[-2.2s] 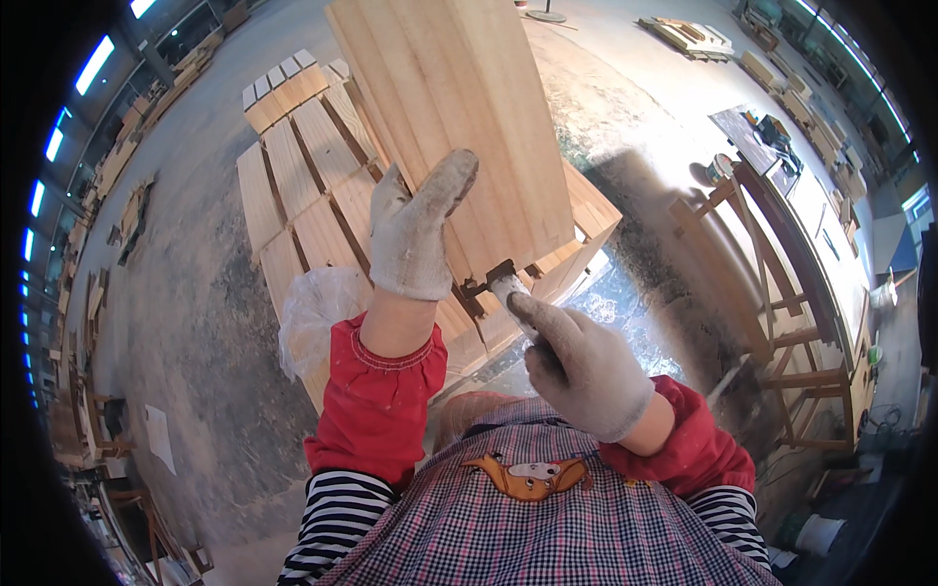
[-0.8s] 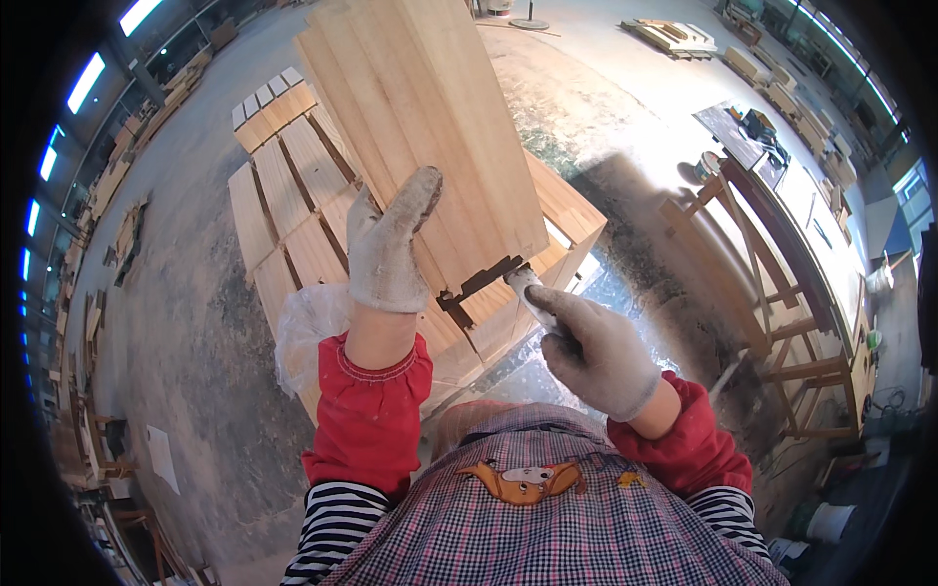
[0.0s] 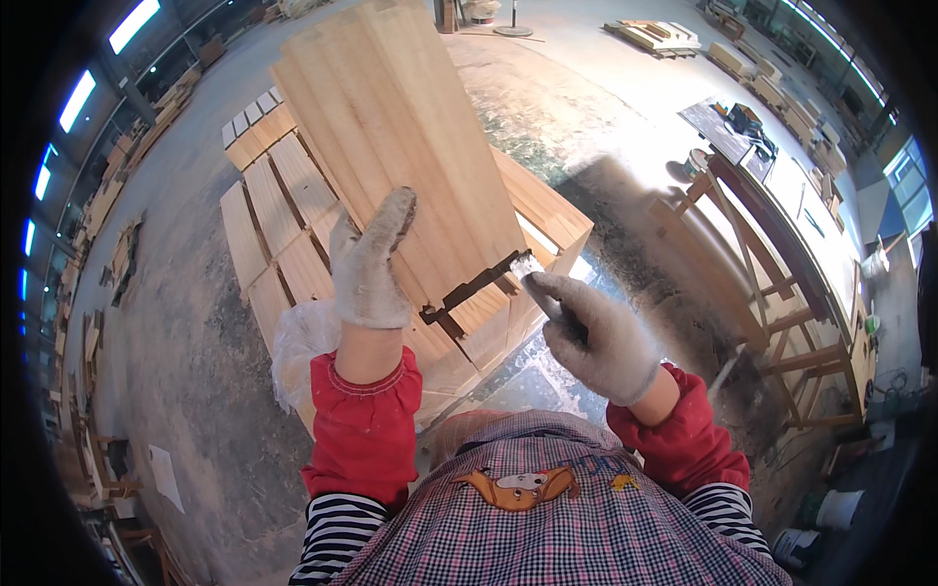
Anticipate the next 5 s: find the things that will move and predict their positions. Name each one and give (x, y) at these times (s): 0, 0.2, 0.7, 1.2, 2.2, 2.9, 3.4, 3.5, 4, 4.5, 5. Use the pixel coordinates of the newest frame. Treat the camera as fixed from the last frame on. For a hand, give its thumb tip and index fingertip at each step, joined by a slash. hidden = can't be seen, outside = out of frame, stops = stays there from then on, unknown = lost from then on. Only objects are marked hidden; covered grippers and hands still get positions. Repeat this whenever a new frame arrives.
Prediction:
light wooden drawer box: (399, 155) (397, 152) (394, 152) (395, 158) (393, 165) (396, 166) (411, 197) (415, 202) (414, 193) stops
metal putty knife: (545, 296) (546, 292) (556, 292) (522, 316) (445, 335) (587, 261) (580, 240) (547, 242) (438, 219) (449, 213) (483, 204)
left hand: (397, 198)/(386, 178) (397, 196)/(386, 178) (392, 200)/(382, 182) (391, 200)/(385, 184) (401, 198)/(393, 179) (394, 201)/(390, 183) (423, 246)/(414, 222) (438, 261)/(421, 230) (465, 293)/(458, 262) stops
right hand: (558, 329)/(542, 283) (557, 324)/(544, 278) (561, 324)/(550, 278) (534, 345)/(519, 300) (503, 370)/(450, 325) (617, 281)/(577, 246) (602, 290)/(577, 214) (572, 295)/(548, 209) (472, 285)/(434, 192) (484, 279)/(449, 191) (502, 269)/(473, 184)

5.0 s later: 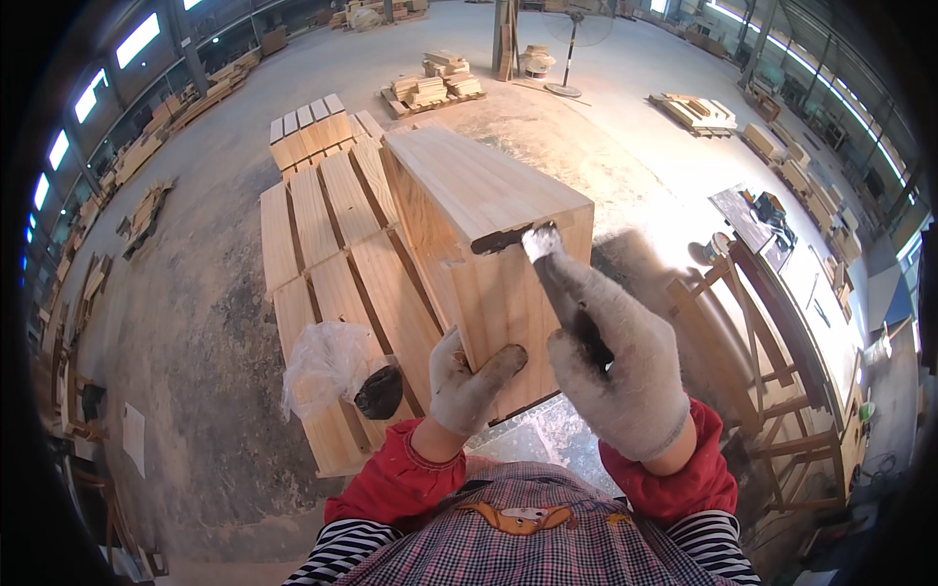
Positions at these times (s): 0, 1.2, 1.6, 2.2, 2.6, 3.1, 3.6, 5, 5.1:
metal putty knife: (560, 286) (584, 280) (593, 257) (496, 285) (601, 247) (589, 289) (559, 267) (506, 315) (510, 319)
left hand: (516, 353)/(514, 327) (502, 355)/(498, 323) (500, 356)/(497, 326) (504, 360)/(502, 331) (500, 359)/(498, 327) (504, 365)/(501, 330) (502, 366)/(502, 330) (502, 364)/(501, 343) (502, 364)/(501, 343)
right hand: (564, 342)/(556, 268) (589, 322)/(587, 257) (601, 301)/(592, 232) (549, 335)/(500, 265) (646, 269)/(601, 228) (614, 327)/(589, 258) (587, 313)/(556, 240) (534, 377)/(510, 302) (533, 379)/(509, 305)

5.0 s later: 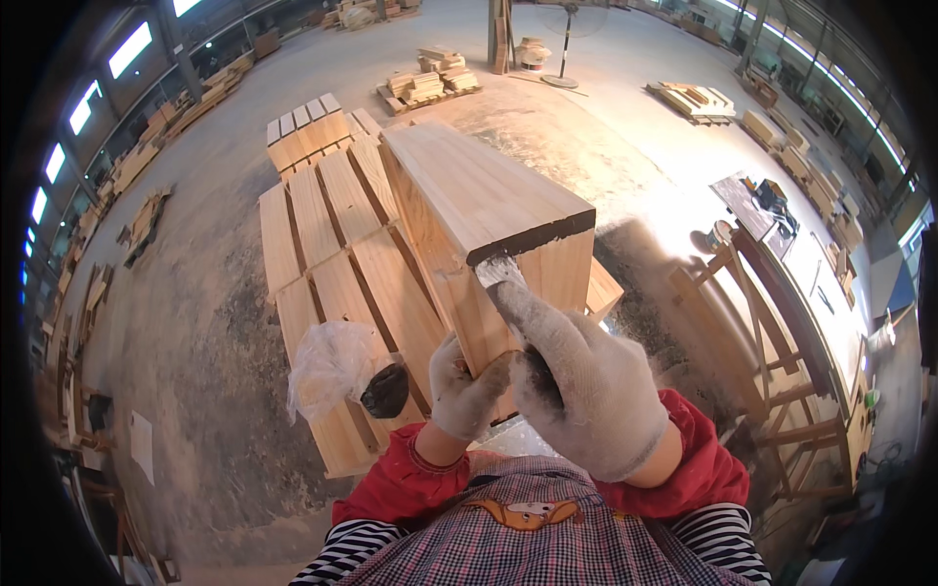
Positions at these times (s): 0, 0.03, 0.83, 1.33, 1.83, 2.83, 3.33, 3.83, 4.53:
light wooden drawer box: (488, 246) (489, 246) (485, 253) (488, 254) (489, 249) (494, 287) (457, 313) (446, 320) (460, 311)
metal putty knife: (513, 311) (517, 315) (568, 289) (598, 253) (510, 294) (685, 324) (655, 384) (646, 388) (674, 407)
left hand: (510, 360)/(508, 338) (509, 360)/(508, 338) (510, 361)/(510, 334) (513, 366)/(513, 334) (515, 367)/(513, 335) (505, 385)/(497, 361) (474, 439)/(474, 423) (408, 450)/(382, 414) (412, 200)/(414, 212)
right hand: (543, 372)/(516, 297) (542, 375)/(515, 300) (581, 343)/(567, 267) (612, 301)/(594, 227) (581, 336)/(519, 278) (696, 355)/(681, 307) (671, 378)/(645, 365) (659, 381)/(637, 373) (676, 409)/(665, 399)

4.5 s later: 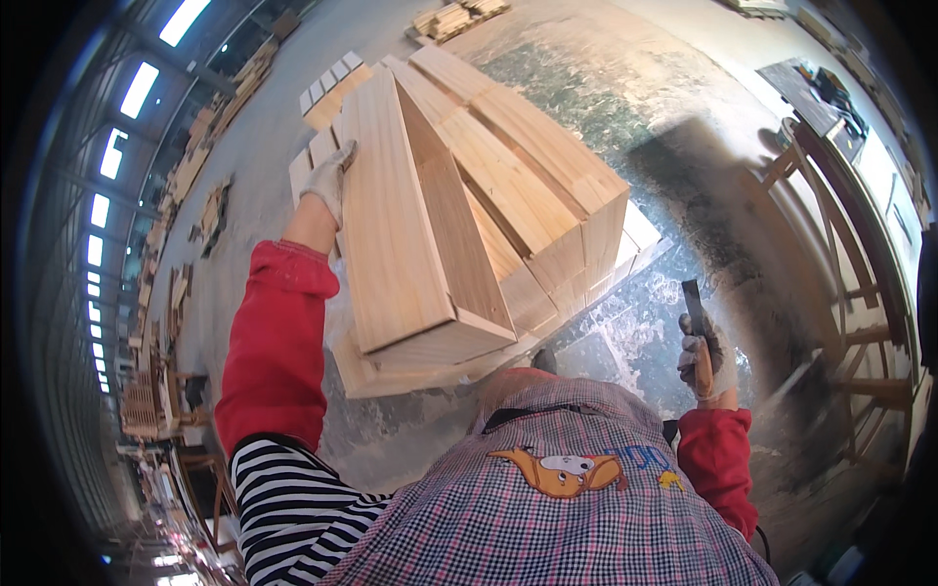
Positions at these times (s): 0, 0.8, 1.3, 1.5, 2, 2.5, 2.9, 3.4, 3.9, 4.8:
light wooden drawer box: (413, 227) (407, 233) (404, 233) (404, 233) (408, 222) (399, 193) (350, 176) (350, 170) (347, 172) (343, 175)
metal putty knife: (698, 331) (689, 336) (675, 333) (668, 330) (637, 339) (535, 349) (439, 310) (421, 302) (417, 305) (432, 294)
left hand: (352, 139)/(367, 146) (402, 138)/(391, 151) (338, 134)/(339, 116) (324, 239)/(329, 226) (485, 323)/(484, 311) (447, 281)/(455, 268) (353, 195)/(381, 182) (352, 193)/(382, 185) (346, 187)/(374, 176) (348, 187)/(368, 174)
right hand: (699, 334)/(688, 319) (697, 324)/(680, 325) (681, 326)/(670, 310) (677, 325)/(665, 312) (645, 334)/(628, 318) (542, 375)/(534, 334) (459, 346)/(434, 298) (438, 342)/(418, 297) (438, 343)/(413, 296) (453, 330)/(427, 281)

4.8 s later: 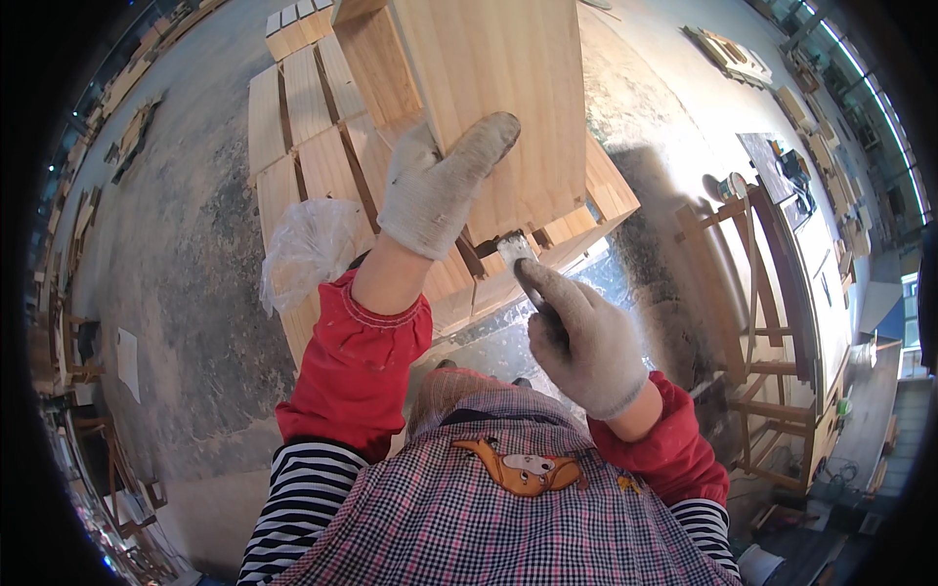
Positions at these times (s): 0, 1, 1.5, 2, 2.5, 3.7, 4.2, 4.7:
light wooden drawer box: (472, 100) (477, 95) (478, 90) (476, 86) stops
metal putty knife: (529, 280) (540, 278) (545, 270) (559, 261) (565, 253) (595, 243) (592, 233) (581, 257)
left hand: (510, 121)/(506, 115) (503, 125)/(499, 117) (500, 120)/(498, 113) (496, 117)/(490, 107) (493, 119)/(488, 100) (477, 122)/(470, 105) stops
right hand: (544, 323)/(532, 264) (554, 321)/(543, 266) (554, 306)/(544, 256) (568, 303)/(560, 251) (571, 289)/(566, 240) (591, 277)/(594, 234) (593, 265)/(595, 224) (588, 293)/(584, 250)

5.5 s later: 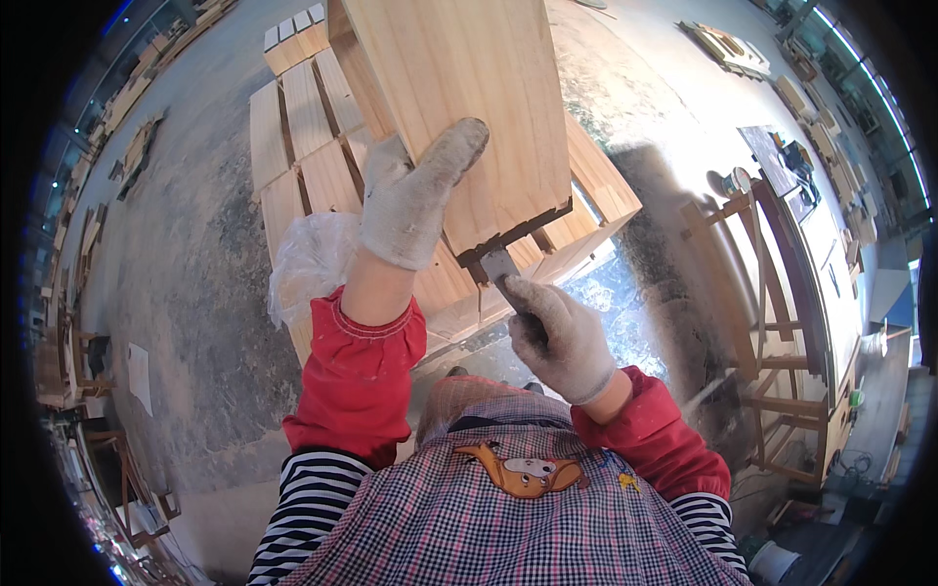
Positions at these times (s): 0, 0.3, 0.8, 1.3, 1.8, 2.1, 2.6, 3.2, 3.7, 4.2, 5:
light wooden drawer box: (460, 108) (458, 111) (456, 112) (459, 112) (457, 111) (450, 109) (460, 130) (458, 137) (455, 127) stops
metal putty knife: (513, 292) (507, 294) (492, 281) (574, 240) (618, 237) (604, 233) (625, 250) (551, 221) (473, 204) (469, 210) (498, 198)
left hand: (472, 129)/(472, 122) (475, 126)/(476, 126) (479, 130)/(477, 122) (479, 139)/(482, 126) (467, 137)/(455, 113) (463, 139)/(452, 113) (475, 189)/(466, 168) (503, 250)/(506, 239) (507, 265)/(506, 243) stops
right hand: (524, 326)/(512, 284) (516, 327)/(504, 285) (540, 321)/(500, 271) (621, 264)/(576, 225) (645, 265)/(620, 223) (628, 259)/(599, 228) (644, 281)/(621, 240) (568, 287)/(560, 205) (497, 282)/(473, 194) (487, 291)/(467, 201) (515, 271)/(496, 181)

